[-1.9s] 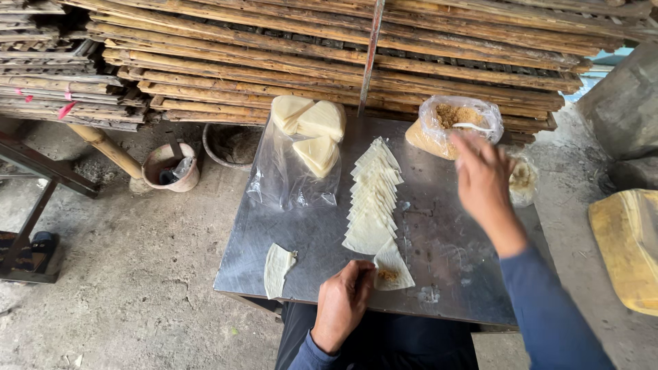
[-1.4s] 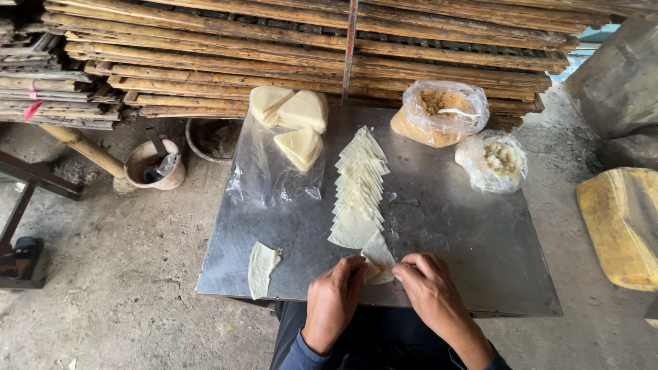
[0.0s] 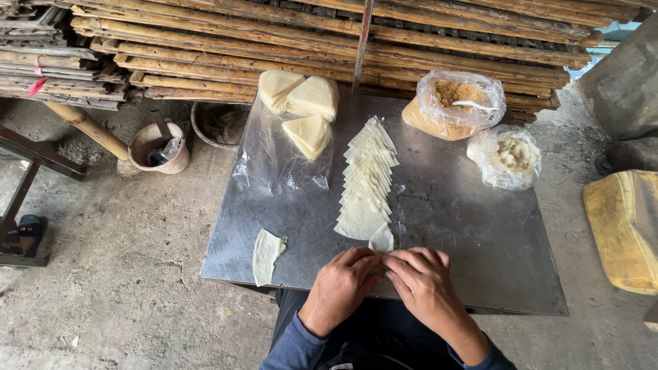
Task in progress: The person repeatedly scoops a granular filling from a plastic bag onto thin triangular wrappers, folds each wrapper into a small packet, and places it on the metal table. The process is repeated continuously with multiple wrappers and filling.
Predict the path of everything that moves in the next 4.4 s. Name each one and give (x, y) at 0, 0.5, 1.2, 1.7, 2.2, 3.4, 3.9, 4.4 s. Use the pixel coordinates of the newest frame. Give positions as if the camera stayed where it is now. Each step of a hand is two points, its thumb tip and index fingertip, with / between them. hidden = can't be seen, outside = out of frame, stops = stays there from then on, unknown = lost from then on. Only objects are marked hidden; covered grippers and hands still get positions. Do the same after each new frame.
left hand: (378, 277)/(377, 260) (374, 267)/(376, 255) (376, 268)/(378, 259) (377, 260)/(376, 249) (379, 267)/(378, 259) (378, 254)/(372, 248) (377, 248)/(372, 242) (375, 247)/(372, 241)
right hand: (391, 275)/(386, 258) (388, 276)/(387, 256) (392, 269)/(389, 259) (390, 265)/(390, 256) (387, 270)/(387, 262) (385, 260)/(386, 250) (386, 255)/(386, 246) (388, 253)/(387, 243)

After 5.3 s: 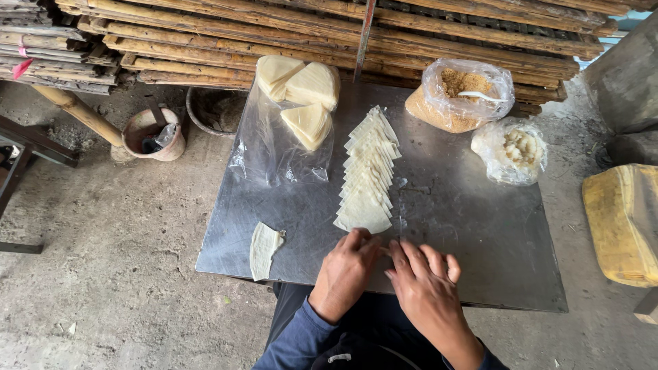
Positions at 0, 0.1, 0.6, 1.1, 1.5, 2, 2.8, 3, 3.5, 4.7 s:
thin triangular wrapper: (386, 251) (382, 245) (388, 235) (381, 327) hidden hidden hidden hidden hidden hidden
thin triangular wrapper: (363, 214) (363, 214) (363, 214) (363, 214) (363, 214) (363, 214) (398, 187) (426, 178) (388, 225) (389, 239)
left hand: (374, 255)/(379, 238) (371, 247)/(374, 225) (339, 221)/(337, 206) (337, 224)/(333, 214) (339, 218)/(331, 217) (344, 215)/(338, 215) (358, 219)/(356, 210) (358, 220)/(355, 210) (366, 231)/(362, 224) (374, 242)/(364, 234)
right hand: (388, 273)/(394, 244) (380, 265)/(392, 231) (394, 247)/(395, 231) (385, 333)/(389, 323) (382, 273)/(383, 266) (380, 318)/(374, 298) (409, 184)/(406, 180) (443, 169)/(440, 165) (383, 248)/(381, 234) (409, 244)/(411, 228)

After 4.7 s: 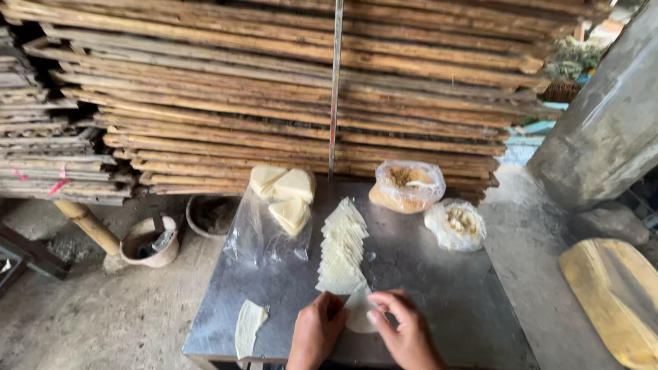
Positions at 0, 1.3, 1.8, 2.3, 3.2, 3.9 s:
white plastic spoon: (418, 184) (419, 189) (417, 187) (420, 186) (375, 309) (367, 311)
right hand: (373, 309)/(373, 295) (432, 189)/(429, 190) (429, 191)/(428, 188) (433, 191)/(430, 189) (402, 313)/(396, 305) (397, 326)/(384, 312)

